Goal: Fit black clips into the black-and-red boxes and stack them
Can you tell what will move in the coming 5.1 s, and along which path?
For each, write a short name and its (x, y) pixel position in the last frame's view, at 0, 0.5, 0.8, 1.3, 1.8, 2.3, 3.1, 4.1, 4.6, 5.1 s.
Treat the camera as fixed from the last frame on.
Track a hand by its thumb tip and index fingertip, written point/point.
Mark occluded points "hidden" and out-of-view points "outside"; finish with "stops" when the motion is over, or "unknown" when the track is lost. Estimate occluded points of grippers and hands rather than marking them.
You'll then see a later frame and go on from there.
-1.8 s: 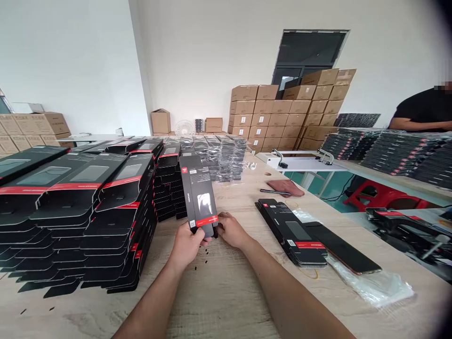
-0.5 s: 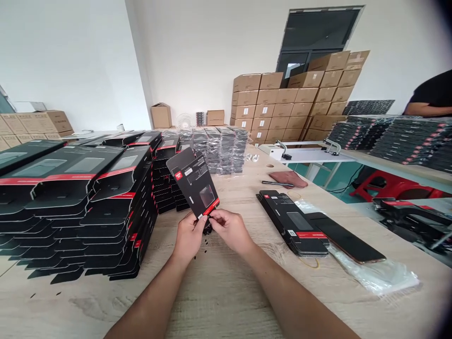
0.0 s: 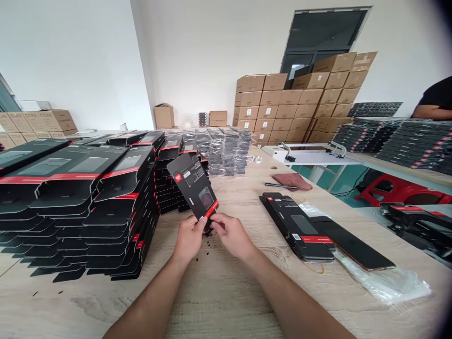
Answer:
black-and-red box: (194, 187) (200, 194) (216, 202) (206, 219) (203, 262) (200, 263) (221, 243) (207, 260) (203, 268) (206, 272)
left hand: (209, 215)/(213, 217) (213, 219)/(216, 219) (222, 234)/(225, 237) (203, 218)/(213, 212) (210, 222)/(227, 237) (210, 223)/(226, 238) (217, 221)/(217, 234) (203, 214)/(204, 207) (209, 225)/(214, 217) (212, 229)/(213, 206)
right hand: (212, 221)/(208, 221) (215, 224)/(219, 211) (232, 203)/(232, 209) (222, 215)/(223, 223) (221, 215)/(219, 207) (225, 216)/(221, 217) (226, 208)/(221, 207) (219, 211)/(216, 212) (224, 211)/(225, 215) (223, 214)/(225, 220)

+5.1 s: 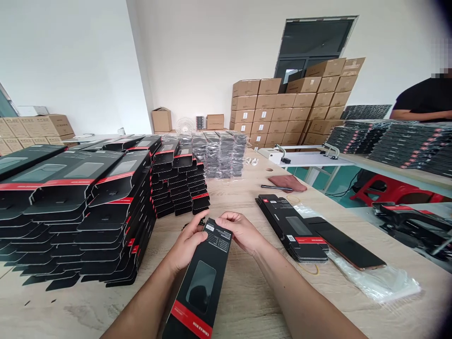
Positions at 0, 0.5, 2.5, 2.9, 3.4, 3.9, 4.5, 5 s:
black-and-red box: (201, 278) (197, 271) (182, 145) stops
black-and-red box: (292, 225) (292, 225) hidden (192, 191) (197, 194) (190, 191) (206, 193) (203, 195)
left hand: (207, 233)/(208, 211) (198, 223)/(201, 211) (201, 216)/(212, 221) (204, 222)/(204, 217) (202, 228)/(203, 219) (205, 225)/(205, 218) (212, 223)/(217, 225) (211, 224)/(216, 225)
right hand: (217, 218)/(220, 224) (214, 219)/(204, 212) unknown

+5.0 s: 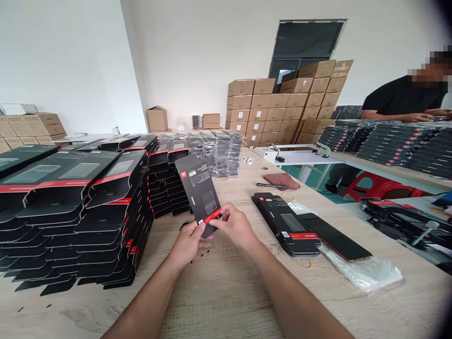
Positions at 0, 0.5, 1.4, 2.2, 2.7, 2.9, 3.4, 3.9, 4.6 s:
black-and-red box: (200, 194) (193, 235) (211, 245) (207, 262) (199, 274) (196, 274) (196, 277) (197, 275) (201, 239)
left hand: (209, 222)/(214, 223) (193, 216)/(210, 217) (205, 219)/(214, 231) (201, 217)/(196, 206) (206, 223)/(207, 221) (206, 224)/(209, 222) (209, 229)/(207, 213) (205, 224)/(207, 218) (177, 205)/(177, 200)
right hand: (213, 218)/(219, 214) (204, 232)/(212, 238) (220, 212)/(215, 210) (210, 222)/(208, 207) (216, 216)/(213, 212) (216, 219)/(216, 220) (216, 222)/(217, 224) (217, 216)/(212, 222) (206, 231)/(203, 207)

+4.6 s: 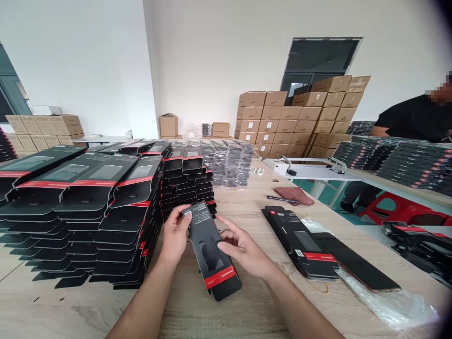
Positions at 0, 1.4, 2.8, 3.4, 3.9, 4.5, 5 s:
black-and-red box: (210, 250) (176, 147) stops
black-and-red box: (301, 239) (295, 238) (199, 203) (204, 202) (203, 200) (206, 199) (207, 222)
small black clip: hidden hidden (238, 239) (231, 233) hidden hidden hidden
left hand: (191, 212)/(191, 207) (208, 224)/(210, 221) (211, 242)/(212, 234) (210, 238)/(213, 230) (217, 242)/(220, 234) (216, 229)/(224, 229) (211, 227)/(223, 226)
right hand: (220, 242)/(216, 216) (309, 239)/(330, 244) (238, 236)/(239, 240) (235, 236)/(232, 238) (219, 237)/(218, 242) (218, 236)/(218, 233) (222, 231)/(222, 242)

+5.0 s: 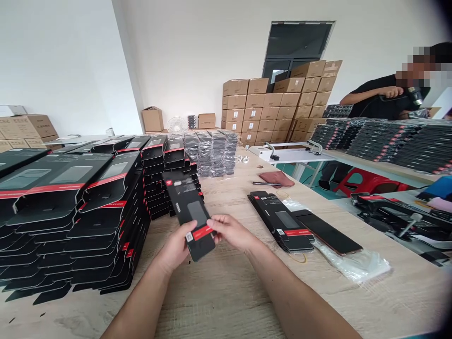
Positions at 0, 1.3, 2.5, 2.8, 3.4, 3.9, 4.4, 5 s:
black-and-red box: (189, 214) (192, 249) (197, 261) (193, 271) (194, 280) (194, 277) (200, 244) (205, 155)
left hand: (195, 218)/(208, 216) (191, 221)/(216, 230) (192, 215)/(191, 208) (198, 222)/(200, 216) (202, 231)/(204, 218) (200, 226)/(203, 216) (179, 209)/(177, 202) (175, 206)/(172, 197)
right hand: (206, 220)/(208, 231) (225, 216)/(216, 216) (204, 221)/(203, 210) (213, 210)/(210, 211) (213, 218)/(214, 223) (212, 215)/(208, 225) (205, 231)/(200, 206) (202, 142)/(202, 142)

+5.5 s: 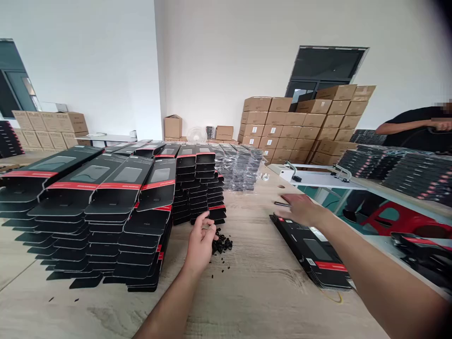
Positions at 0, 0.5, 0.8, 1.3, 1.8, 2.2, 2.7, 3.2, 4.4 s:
black-and-red box: (312, 249) (324, 243) (227, 217) (211, 205) (211, 205) (212, 203) (211, 201) (216, 203) (230, 280)
left hand: (214, 223)/(210, 212) (225, 230)/(229, 233) (241, 246)/(243, 238) (222, 244)/(222, 236) (225, 238)/(225, 234) (224, 236)/(223, 230) (225, 236)/(223, 230) (229, 240)/(230, 240) (238, 247)/(246, 255)

